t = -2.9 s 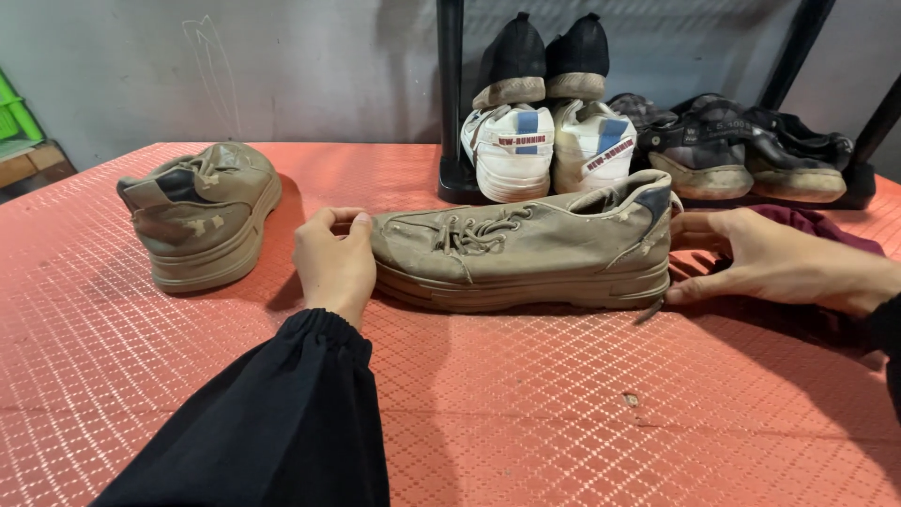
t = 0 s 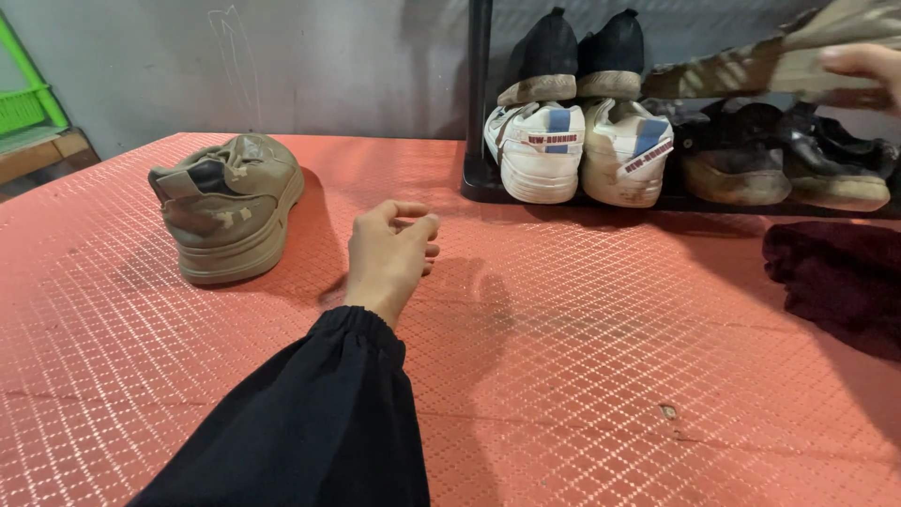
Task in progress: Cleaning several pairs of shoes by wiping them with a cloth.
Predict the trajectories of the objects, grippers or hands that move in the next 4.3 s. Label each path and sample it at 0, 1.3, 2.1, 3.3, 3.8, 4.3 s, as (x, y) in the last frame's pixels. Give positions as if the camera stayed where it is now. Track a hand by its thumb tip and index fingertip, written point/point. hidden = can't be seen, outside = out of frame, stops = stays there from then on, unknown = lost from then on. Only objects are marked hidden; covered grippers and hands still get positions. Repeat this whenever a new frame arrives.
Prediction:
tan lace-up sneaker: (231, 206) (231, 206) (313, 219) (479, 252) (533, 317) (551, 343)
maroon cloth: (842, 282) (842, 282) (867, 300) (639, 257) (563, 225) (516, 212)
left hand: (432, 217)/(429, 215) (263, 189)/(160, 140) (438, 185)/(432, 185) (415, 212)/(374, 187) (460, 239)/(438, 194) (484, 250)/(465, 203)

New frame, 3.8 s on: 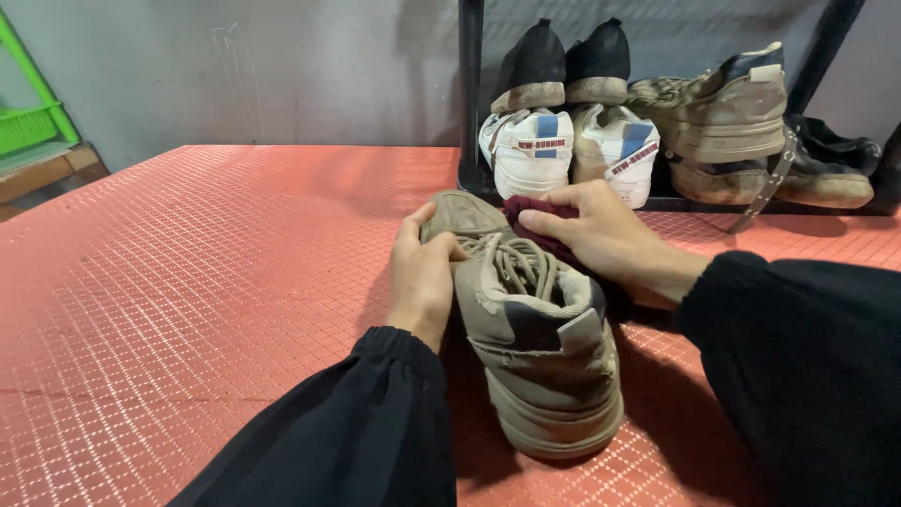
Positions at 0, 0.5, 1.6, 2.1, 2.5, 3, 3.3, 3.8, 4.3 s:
tan lace-up sneaker: (528, 321) (543, 347) (553, 345) (608, 264) (563, 249) (589, 228) (600, 221) (582, 267) (536, 286)
maroon cloth: (549, 232) (506, 220) (661, 312) (749, 269) (748, 291) (604, 311) (565, 289) (696, 200) (665, 297)
left hand: (454, 246)/(433, 203) (478, 256)/(459, 211) (475, 258)/(488, 235) (479, 244)/(470, 230) (411, 217)/(402, 217) (428, 216)/(438, 231) (442, 214)/(455, 229) (515, 312)/(477, 233) (457, 234)/(413, 205)
right hand: (526, 215)/(516, 220) (505, 232)/(482, 212) (596, 439)/(586, 288) (727, 269)/(726, 232) (672, 264)/(692, 242) (507, 384)/(451, 318) (565, 335)/(514, 271) (728, 192)/(713, 194) (663, 248)/(643, 264)

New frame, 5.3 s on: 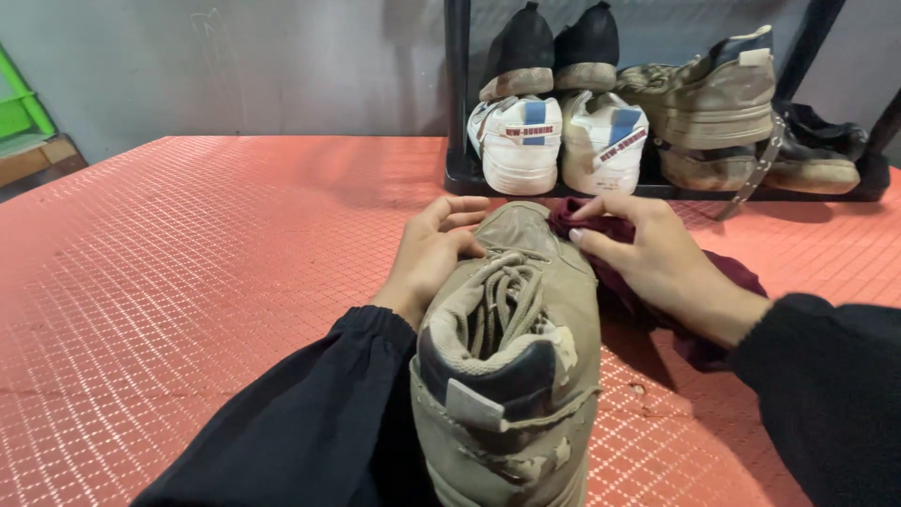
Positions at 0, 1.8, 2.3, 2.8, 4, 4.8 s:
tan lace-up sneaker: (510, 352) (728, 294) (861, 126) outside (807, 20) (807, 20)
maroon cloth: (655, 282) (785, 291) stops
black knit shoe: (587, 49) (587, 49) (587, 49) (587, 49) (587, 49) (616, 46)
left hand: (475, 247)/(485, 204) (433, 214)/(430, 212) (442, 222)/(439, 223) (469, 236)/(465, 235) (501, 247)/(492, 246) (496, 246)/(489, 246)
right hand: (577, 237)/(575, 224) (807, 338)/(702, 249) unknown

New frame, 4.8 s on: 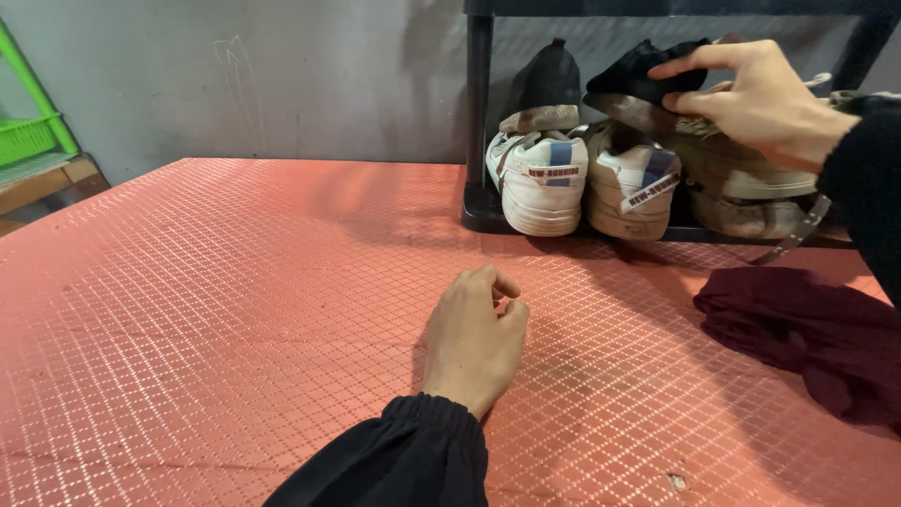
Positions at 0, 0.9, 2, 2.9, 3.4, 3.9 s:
maroon cloth: (809, 335) (809, 335) (652, 308) (693, 304) (732, 327) (732, 327)
black knit shoe: (645, 87) (593, 295) (588, 340) (464, 313) (362, 259) (363, 242)
left hand: (514, 304)/(507, 302) (603, 351)/(538, 237) (584, 365)/(585, 321) (418, 342)/(421, 274) (362, 288)/(311, 244) (350, 262)/(335, 230)
right hand: (668, 107)/(656, 80) (685, 275)/(694, 260) (643, 235)/(614, 239) (713, 328)/(698, 286) (651, 170)/(670, 186) (556, 97)/(557, 23)

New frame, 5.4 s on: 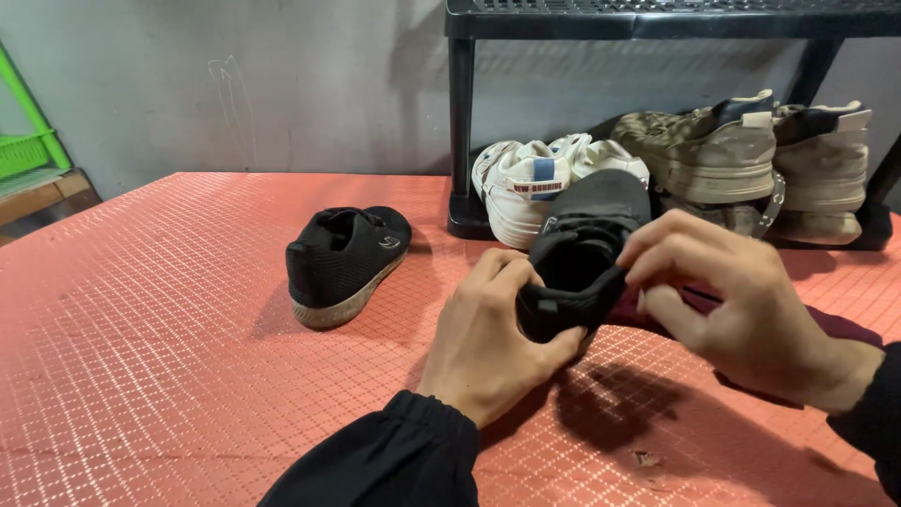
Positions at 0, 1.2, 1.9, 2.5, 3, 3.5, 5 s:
maroon cloth: (704, 313) (638, 297) (700, 305) (591, 335) (674, 314) (662, 310) (675, 285)
black knit shoe: (584, 253) (584, 335) (573, 307) (549, 344) (497, 356) (289, 366) (338, 265)
white sneaker with blue heel tab: (602, 159) (602, 159) (602, 159) (602, 159) (602, 159) (602, 159) (608, 195)
left hand: (576, 333)/(535, 300) (563, 353)/(549, 296) (568, 310)/(516, 278) (515, 262)/(514, 287) (468, 384)/(393, 351) (232, 373)/(200, 338) (322, 257)/(272, 211)
right hand: (646, 290)/(636, 275) (624, 278)/(595, 285) (692, 279)/(715, 293) (605, 411)/(564, 375) (687, 335)/(666, 288) (676, 333)/(663, 287) (629, 211)/(621, 160)

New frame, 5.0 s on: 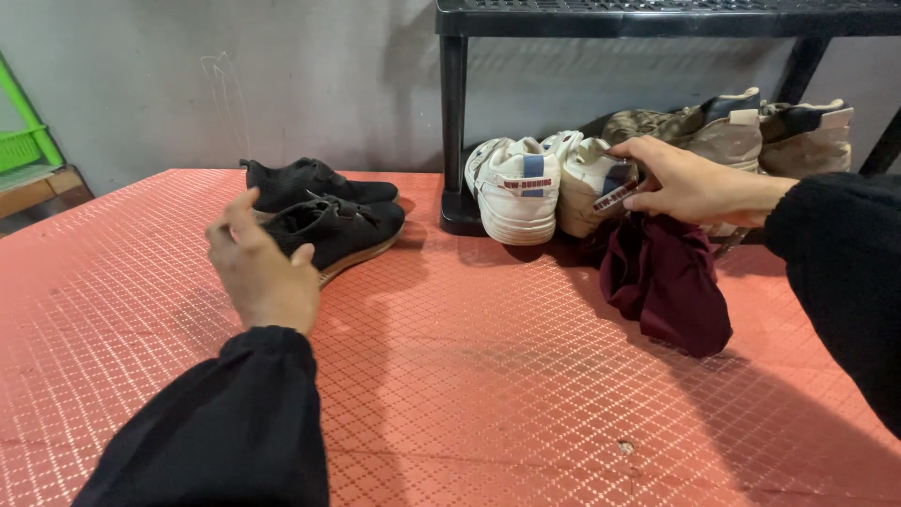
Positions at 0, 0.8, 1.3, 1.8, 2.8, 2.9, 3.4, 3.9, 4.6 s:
maroon cloth: (662, 279) (662, 279) (699, 325) (628, 285) (671, 306) (684, 296) (663, 305) (634, 329) (739, 262)
white sneaker with blue heel tab: (594, 187) (585, 270) (595, 269) (554, 328) (540, 334) (536, 332) (520, 329) (544, 393) (542, 325)
left hand: (310, 250)/(257, 203) (589, 326)/(556, 231) (586, 305)/(524, 270) (569, 289)/(498, 283) (517, 329)/(485, 296) (499, 325)/(466, 293) (510, 348)/(460, 299) (491, 447)/(506, 343) (699, 368)/(655, 301)
right hand: (617, 205)/(609, 154) (654, 244)/(624, 226) (718, 251)/(703, 256) (616, 218)/(595, 223) (641, 246)/(639, 248) (680, 255)/(680, 253) (662, 229)/(635, 240) (585, 262)/(577, 241) (708, 207)/(668, 235)

